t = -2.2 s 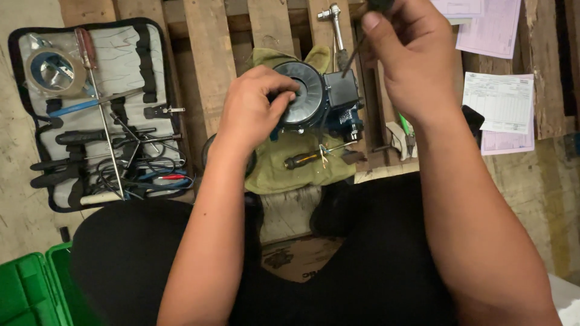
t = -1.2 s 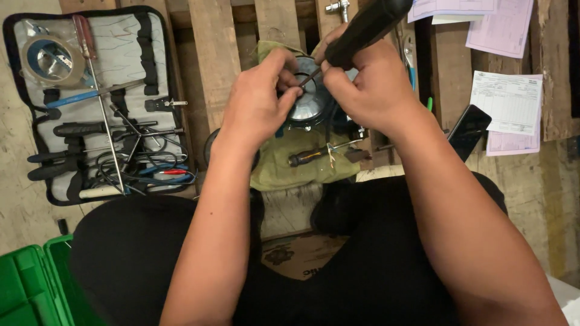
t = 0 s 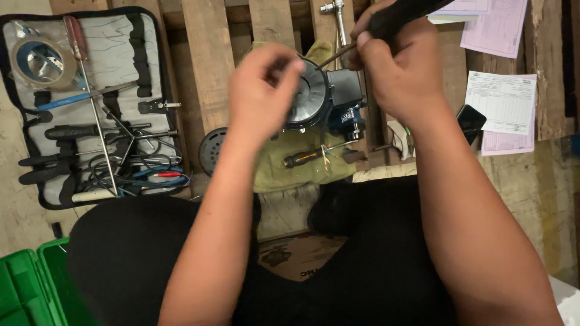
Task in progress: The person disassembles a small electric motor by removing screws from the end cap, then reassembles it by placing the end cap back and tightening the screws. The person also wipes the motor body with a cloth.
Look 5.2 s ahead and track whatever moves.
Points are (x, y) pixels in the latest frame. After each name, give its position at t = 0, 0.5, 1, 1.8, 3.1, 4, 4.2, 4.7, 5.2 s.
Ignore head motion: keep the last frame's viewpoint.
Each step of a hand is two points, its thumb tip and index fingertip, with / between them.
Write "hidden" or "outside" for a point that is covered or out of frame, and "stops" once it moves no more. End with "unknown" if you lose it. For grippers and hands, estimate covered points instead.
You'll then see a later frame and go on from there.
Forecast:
long black-handled screwdriver: (376, 30) (376, 21) (371, 24) (293, 45) (290, 47) (310, 47) (308, 47) (277, 48) (295, 48)
left hand: (297, 70)/(296, 62) (292, 71)/(292, 51) (298, 82)/(299, 62) (290, 96)/(295, 73) (276, 95)/(291, 72) (289, 91)/(287, 75) (289, 88)/(286, 78) stops
right hand: (367, 40)/(358, 33) (379, 18)/(371, 14) (361, 29)/(358, 22) (301, 68)/(312, 63) (291, 74)/(298, 65) (283, 75)/(300, 64) (283, 77)/(297, 68) (285, 78)/(288, 62) (283, 77)/(300, 62)

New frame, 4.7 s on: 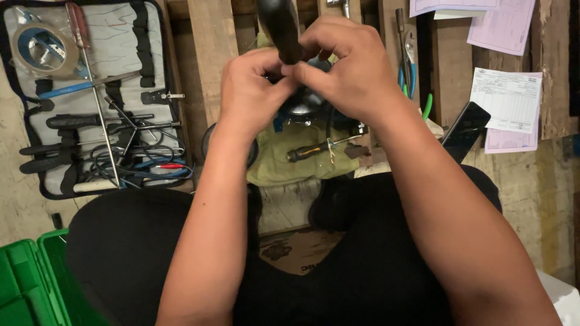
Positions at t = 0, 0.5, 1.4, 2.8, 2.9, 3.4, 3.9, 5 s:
long black-handled screwdriver: (285, 38) (303, 39) (292, 38) (307, 5) outside (297, 1) (386, 3) (487, 51)
round black perforated motor end cap: (225, 146) (225, 146) (225, 146) (225, 146) (225, 146) (225, 146) (243, 143) (353, 72)
left hand: (293, 80)/(294, 70) (294, 78)/(294, 69) (300, 81)/(299, 69) (319, 112)/(308, 43) (318, 113)/(311, 40) (318, 110)/(306, 33) (262, 160)/(230, 85) (319, 119)/(339, 25)
right hand: (292, 70)/(297, 53) (291, 68)/(309, 53) (295, 67)/(295, 57) (295, 2)/outside outside outside outside (547, 40)/(543, 37)

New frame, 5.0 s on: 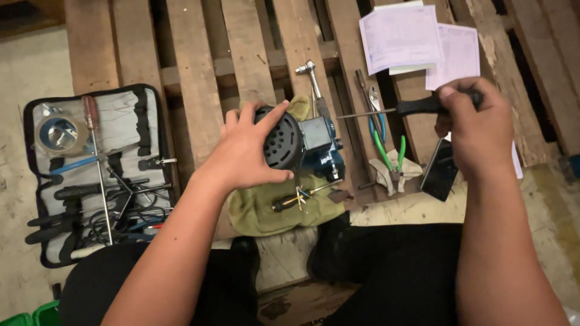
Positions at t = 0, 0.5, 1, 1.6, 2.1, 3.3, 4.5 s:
long black-handled screwdriver: (408, 108) (400, 108) (397, 109) (373, 123) (371, 119) (365, 117) (363, 120)
left hand: (284, 177)/(286, 103) (283, 178)/(289, 108) (283, 175)/(284, 105) (300, 164)/(287, 107) (305, 161)/(288, 111) (302, 163)/(288, 111) (297, 168)/(289, 109)
right hand: (448, 95)/(446, 93) (438, 95)/(436, 95) (438, 95)/(437, 92) (409, 116)/(401, 107) (402, 110)/(396, 102) (393, 104)/(396, 99) (401, 96)/(391, 107)

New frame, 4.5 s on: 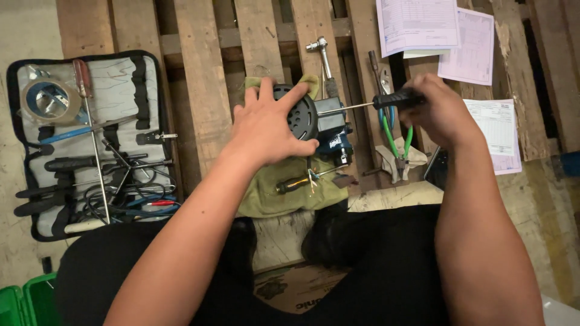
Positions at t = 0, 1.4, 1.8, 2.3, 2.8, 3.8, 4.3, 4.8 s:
long black-handled screwdriver: (377, 102) (380, 97) (431, 91) (270, 232) (269, 214) stops
left hand: (309, 149)/(304, 86) (313, 145)/(304, 84) (271, 106)/(251, 75) (273, 192)/(274, 193) (275, 172)/(275, 166) (276, 169)/(275, 167) (279, 169)/(274, 169) (271, 166)/(264, 168)
right hand: (419, 79)/(407, 91) (418, 68)/(419, 89) (463, 110)/(451, 98) (270, 266)/(260, 247) (268, 242)/(259, 232) (268, 236)/(264, 226) (269, 234)/(262, 228) (276, 224)/(259, 224)

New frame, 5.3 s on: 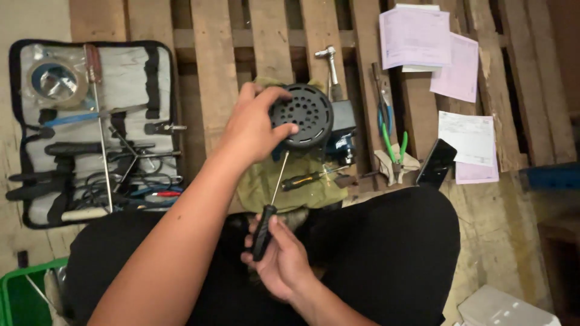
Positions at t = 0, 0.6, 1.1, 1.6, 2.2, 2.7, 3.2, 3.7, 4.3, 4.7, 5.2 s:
long black-handled screwdriver: (270, 209) (271, 209) (274, 206) (345, 210) outside (265, 44) (289, 42) (274, 36) (272, 57) (270, 59) (260, 67)
round black perforated motor end cap: (301, 115) (303, 115) (305, 116) (321, 117) (332, 123) (325, 128) (328, 127) (328, 133) (328, 138) (327, 138) (332, 135)
left hand: (287, 131)/(285, 97) (293, 131)/(270, 104) (297, 133)/(270, 106) (265, 119)/(260, 103) (312, 129)/(298, 110) (313, 129)/(286, 119) (323, 123)/(303, 104) (314, 123)/(301, 108) (320, 124)/(302, 109) stops
right hand: (274, 218)/(259, 218) (263, 206)/(259, 223) (272, 200)/(263, 228) (356, 238)/(356, 205) outside (251, 9)/outside (284, 0)/outside outside (258, 15)/(249, 5) (253, 22)/(245, 13) (236, 55)/(221, 35)

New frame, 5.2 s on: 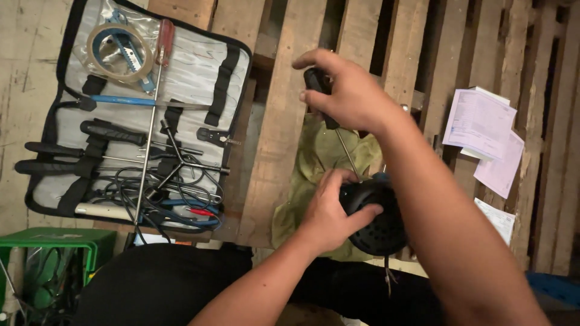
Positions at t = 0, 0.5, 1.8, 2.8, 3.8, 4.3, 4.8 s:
long black-handled screwdriver: (332, 122) (339, 122) (324, 126) hidden hidden (455, 74) (498, 243)
round black perforated motor end cap: (375, 217) (380, 217) (372, 215) (366, 220) (361, 219) (366, 206) (350, 207)
left hand: (373, 210)/(354, 180) (373, 212)/(354, 183) (367, 206)/(348, 179) (368, 205)/(352, 178) (361, 204)/(347, 174) (357, 198)/(341, 168) (367, 212)/(354, 167)
right hand: (309, 99)/(303, 70) (310, 97)/(315, 78) (288, 92)/(285, 85) (309, 67)/(307, 68) (292, 81)/(297, 78) (488, 25)/(467, 53) (541, 241)/(545, 241)

